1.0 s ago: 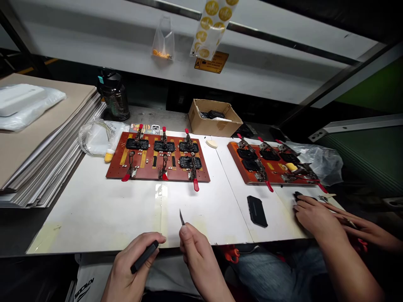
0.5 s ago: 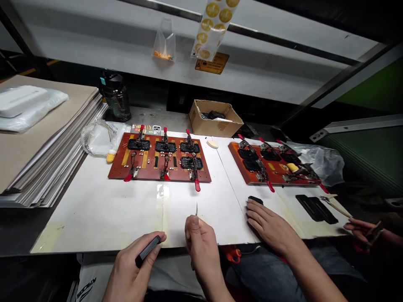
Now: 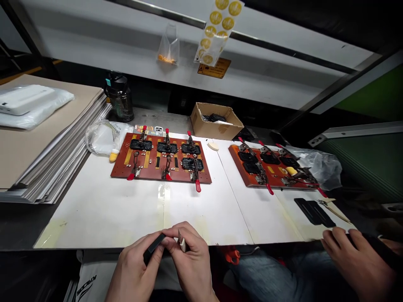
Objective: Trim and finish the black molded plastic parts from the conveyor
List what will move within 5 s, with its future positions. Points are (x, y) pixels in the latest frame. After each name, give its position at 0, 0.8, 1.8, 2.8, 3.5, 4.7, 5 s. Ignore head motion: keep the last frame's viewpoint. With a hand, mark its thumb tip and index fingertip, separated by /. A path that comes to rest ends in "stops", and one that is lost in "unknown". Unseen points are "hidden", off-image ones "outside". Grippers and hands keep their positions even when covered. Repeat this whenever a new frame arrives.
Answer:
black molded plastic part: (154, 247) (160, 252) (134, 210) (134, 210) (141, 213) stops
silver utility knife: (181, 243) (200, 240) (191, 204) (195, 212) stops
small yellow glue bottle: (113, 156) (113, 156) (113, 156) (150, 236) (153, 218) (151, 212) (155, 222)
left hand: (164, 244)/(167, 229) (167, 251)/(174, 243) (121, 199)/(118, 188) (136, 242)/(130, 216) (143, 223)/(141, 194) stops
right hand: (165, 236)/(161, 236) (193, 220)/(189, 237) (190, 206)/(183, 198) (149, 239)/(144, 223) (156, 220)/(149, 208) (158, 218)/(148, 211) (161, 223)/(151, 220)

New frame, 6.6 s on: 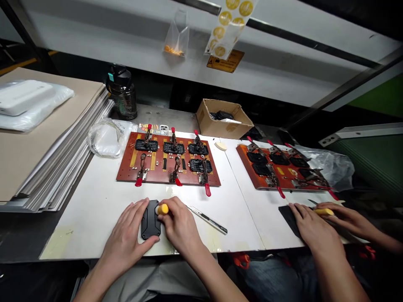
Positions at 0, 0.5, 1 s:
right hand: (168, 217)/(160, 210) (168, 220)/(161, 213) (164, 208)/(158, 204)

